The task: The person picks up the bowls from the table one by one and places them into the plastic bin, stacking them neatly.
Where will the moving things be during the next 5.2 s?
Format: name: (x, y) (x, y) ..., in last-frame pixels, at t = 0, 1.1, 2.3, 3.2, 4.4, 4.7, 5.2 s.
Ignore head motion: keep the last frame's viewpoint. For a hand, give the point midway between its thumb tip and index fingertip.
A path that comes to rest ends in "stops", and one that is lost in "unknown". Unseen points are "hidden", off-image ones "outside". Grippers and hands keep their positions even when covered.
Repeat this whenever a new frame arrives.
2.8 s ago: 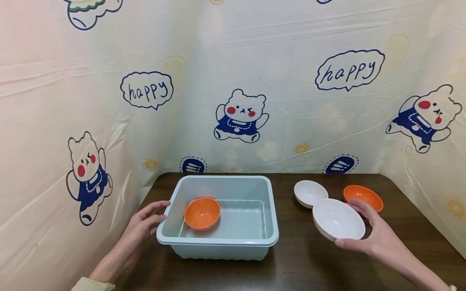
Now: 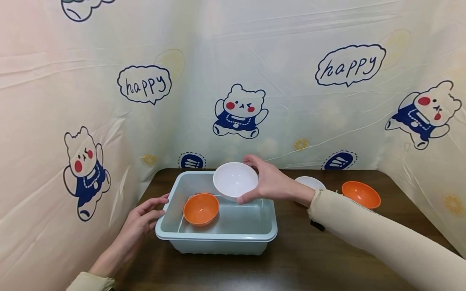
white bowl: (235, 181) (213, 183) (195, 186) (192, 192) (196, 200) stops
right hand: (233, 178) (210, 180) (191, 183) (190, 188) (193, 197) stops

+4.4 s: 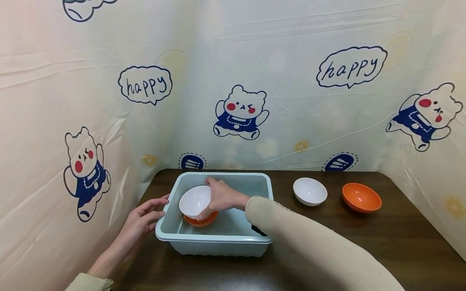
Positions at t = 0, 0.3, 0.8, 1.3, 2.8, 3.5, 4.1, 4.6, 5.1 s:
right hand: (193, 198) (194, 199) (194, 201) (194, 203) (196, 210) (196, 210) (195, 211) (196, 213) (199, 213)

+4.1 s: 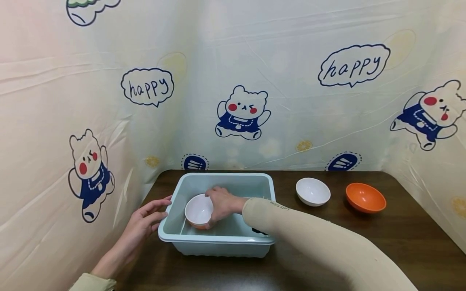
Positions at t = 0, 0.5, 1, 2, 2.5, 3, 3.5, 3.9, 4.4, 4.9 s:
right hand: (198, 211) (198, 214) (201, 214) (231, 212) (252, 210) (278, 208) (294, 210) (304, 210) (313, 205) (315, 200)

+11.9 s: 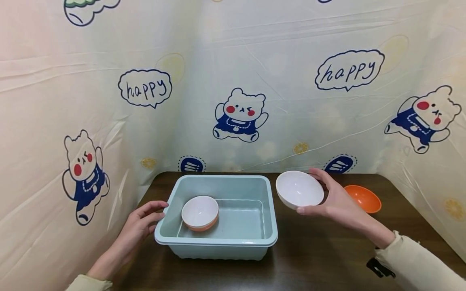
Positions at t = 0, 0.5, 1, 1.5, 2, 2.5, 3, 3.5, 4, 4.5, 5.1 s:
white bowl: (300, 190) (287, 188) (270, 184) (256, 179) (240, 173) (228, 170) (215, 170) (202, 175) (192, 182) (189, 187) (191, 192)
right hand: (297, 187) (283, 185) (267, 181) (252, 176) (238, 170) (224, 167) (212, 168) (200, 172) (189, 179) (186, 184) (189, 190)

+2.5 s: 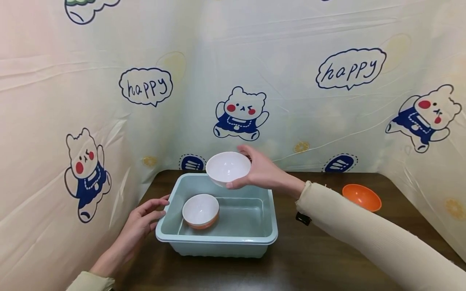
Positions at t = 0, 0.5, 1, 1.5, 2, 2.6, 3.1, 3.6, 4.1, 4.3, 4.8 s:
white bowl: (228, 168) (216, 169) (203, 174) (193, 180) (189, 185) (191, 190) (195, 196) (197, 199) (197, 202) stops
right hand: (225, 165) (213, 167) (200, 171) (190, 177) (187, 182) (189, 188) (193, 194) (194, 196) (193, 200) stops

